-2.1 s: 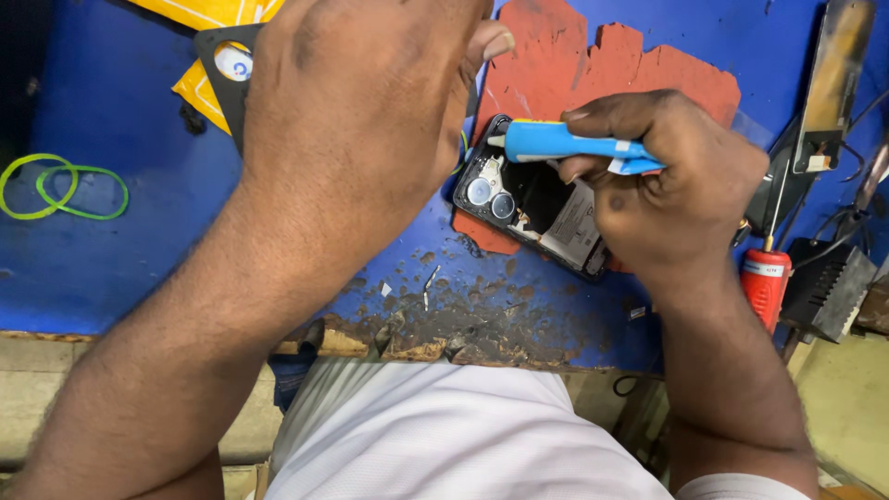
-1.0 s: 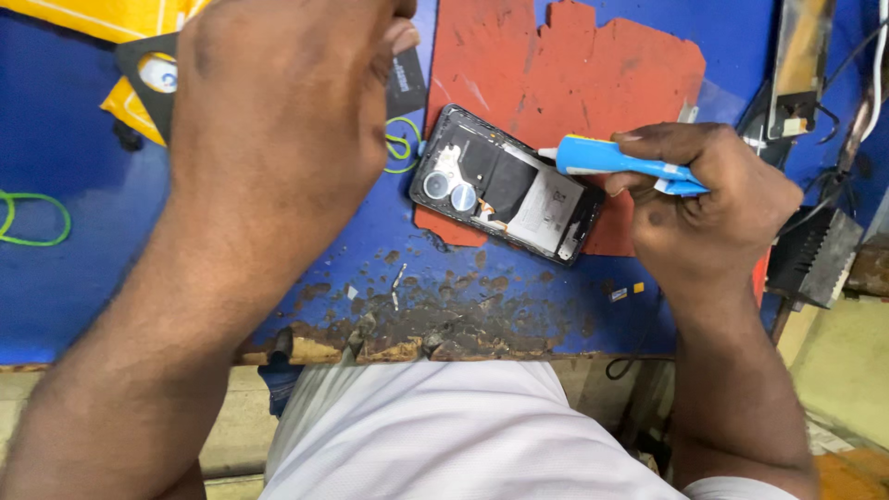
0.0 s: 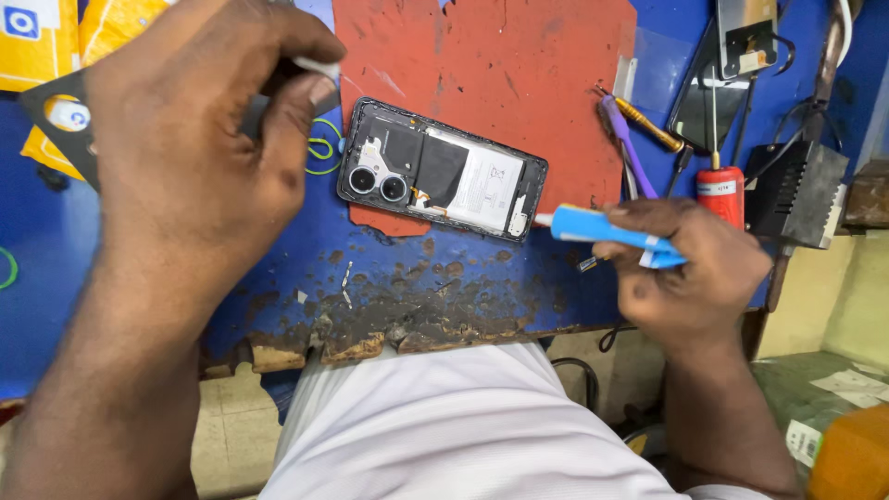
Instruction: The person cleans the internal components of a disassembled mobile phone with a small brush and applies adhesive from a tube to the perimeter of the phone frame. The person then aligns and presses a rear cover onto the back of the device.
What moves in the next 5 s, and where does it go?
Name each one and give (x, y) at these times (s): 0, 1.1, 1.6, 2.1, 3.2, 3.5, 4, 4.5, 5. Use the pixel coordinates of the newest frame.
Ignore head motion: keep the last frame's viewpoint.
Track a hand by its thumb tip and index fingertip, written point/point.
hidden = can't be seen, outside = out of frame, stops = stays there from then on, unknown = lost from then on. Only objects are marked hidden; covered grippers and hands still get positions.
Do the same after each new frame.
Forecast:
blue and white adhesive tube: (611, 231) (571, 215) (570, 214) (578, 208) (586, 210) (585, 210) (584, 219) (663, 38) (640, 24)
small white tube cap: (318, 67) hidden hidden hidden hidden hidden (518, 199) outside outside
blue-grey phone rear cover: (76, 125) (76, 125) (76, 125) (76, 125) (76, 125) (76, 125) (76, 125) (76, 125) (72, 68)
left hand: (288, 92)/(299, 74) (551, 257)/(547, 249) (545, 249)/(538, 245) (539, 243)/(527, 236) (492, 254)/(476, 256) (491, 254)/(475, 255) (490, 250)/(474, 240) (274, 220)/(253, 163) (149, 136)/outside
right hand: (618, 214)/(632, 211) (626, 237)/(592, 205) (622, 234)/(593, 204) (619, 234)/(602, 198) (614, 245)/(605, 200) (610, 244)/(602, 200) (588, 269)/(609, 228) (666, 59)/(704, 36) (596, 68)/(626, 55)

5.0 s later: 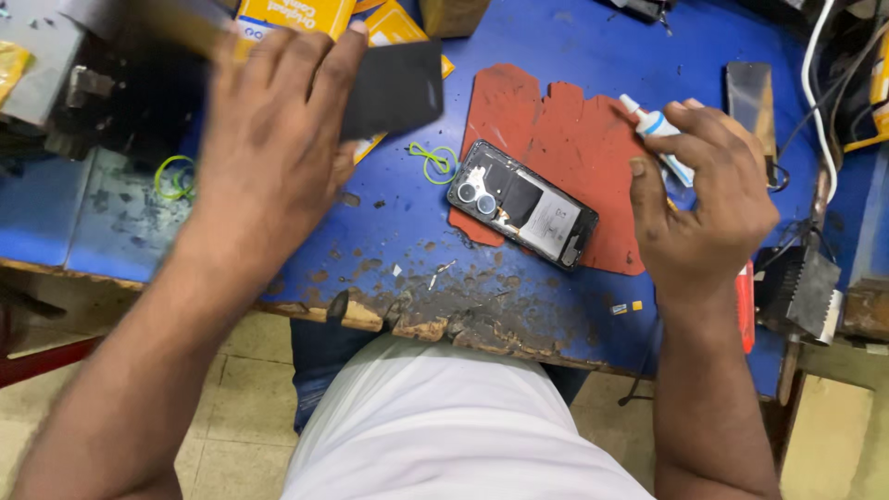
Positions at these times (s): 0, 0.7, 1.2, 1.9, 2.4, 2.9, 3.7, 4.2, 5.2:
blue-grey phone rear cover: (358, 92) (472, 132) (550, 78) (544, 201) (566, 162) (578, 164) (585, 171) (589, 170) (596, 173)
left hand: (349, 145)/(350, 35) (536, 292)/(554, 196) (611, 287)/(618, 122) (368, 118)/(373, 95) (431, 241)/(454, 207) (471, 261)/(487, 224) (523, 284)/(531, 248) (526, 293)/(536, 254) (507, 270)/(520, 234)
right hand: (641, 149)/(662, 142) (538, 176)/(442, 146) (602, 192)/(512, 109) (549, 289)/(543, 215) (551, 240)/(571, 181) (573, 248)/(593, 195) (576, 255)/(600, 205) (578, 253)/(603, 202) (586, 250)/(611, 200)

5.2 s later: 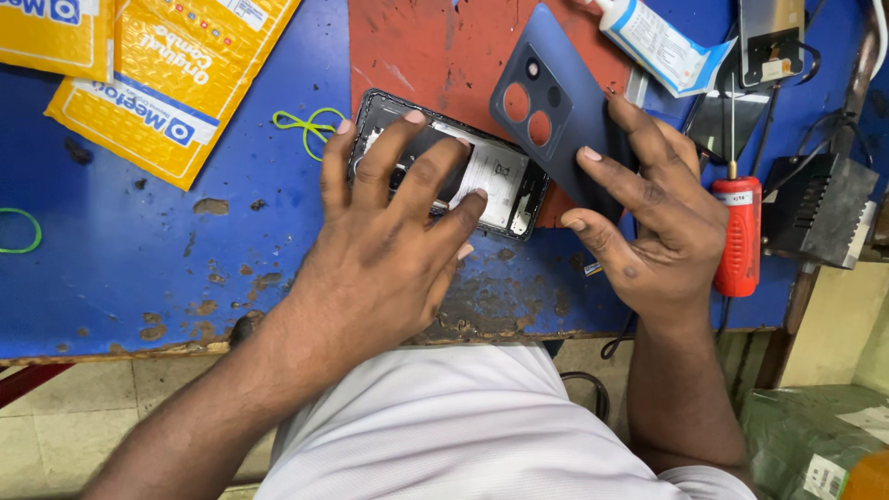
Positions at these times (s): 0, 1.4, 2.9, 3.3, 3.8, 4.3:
blue-grey phone rear cover: (567, 114) (567, 112) (581, 109) (575, 109) (566, 111) (482, 131)
left hand: (460, 257)/(472, 209) (488, 283)/(497, 230) (477, 217)/(476, 156) (449, 206)/(444, 154) (449, 209)/(463, 142) (345, 165)/(356, 114)
right hand: (555, 225)/(587, 154) (555, 227)/(591, 152) (563, 222)/(601, 150) (558, 220)/(598, 147) (554, 223)/(589, 148) (504, 231)/(511, 167)

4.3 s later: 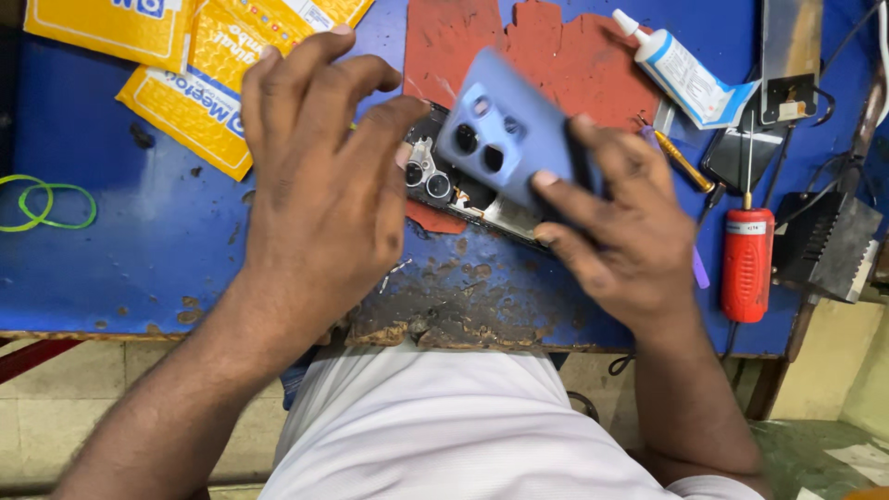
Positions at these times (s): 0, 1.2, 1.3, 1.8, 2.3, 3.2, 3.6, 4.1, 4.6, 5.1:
blue-grey phone rear cover: (517, 139) (481, 168) (480, 167) (473, 169) (483, 174) (507, 181) (492, 167) (501, 173) (502, 170) (515, 176)
black smartphone body: (483, 197) (483, 197) (483, 197) (476, 179) (483, 182) (502, 188) (489, 175) (496, 180) (496, 177) (512, 184)
left hand: (395, 157)/(414, 110) (407, 190)/(409, 160) (409, 193)/(410, 161) (424, 207)/(410, 162) (442, 223)/(454, 153) (489, 231)/(516, 168) (505, 235)/(527, 171) (505, 235)/(553, 160) (510, 234)/(559, 151) (509, 245)/(571, 131)
right hand: (528, 234)/(542, 174) (495, 253)/(473, 208) (492, 253)/(473, 208) (512, 239)/(463, 221) (531, 254)/(510, 226) (548, 259)/(560, 228) (532, 254)/(532, 220) (587, 255)/(589, 228) (548, 273)/(562, 247) (522, 245)/(552, 232)

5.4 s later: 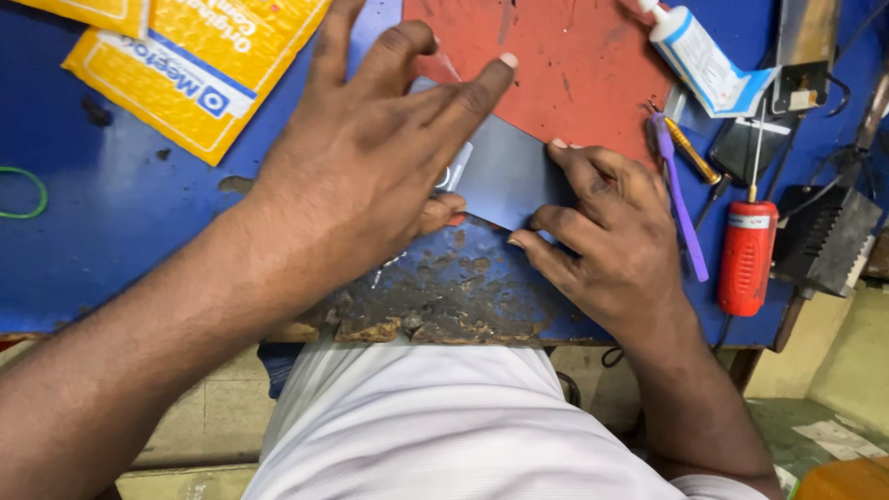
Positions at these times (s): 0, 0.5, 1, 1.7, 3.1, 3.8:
blue-grey phone rear cover: (493, 164) (473, 161) (470, 161) (499, 146) hidden hidden
black smartphone body: (490, 172) (471, 170) (469, 170) (499, 161) (564, 258) (605, 210)
left hand: (456, 220)/(495, 64) (414, 194)/(390, 44) (366, 202)/(377, 136) (450, 165)/(468, 137) (602, 277)/(603, 227) (604, 418)/(715, 383)
right hand: (516, 240)/(542, 215) (508, 244)/(536, 217) (507, 241)/(525, 204) (547, 196)/(551, 158) (587, 305)/(638, 238) (623, 274)/(609, 234)

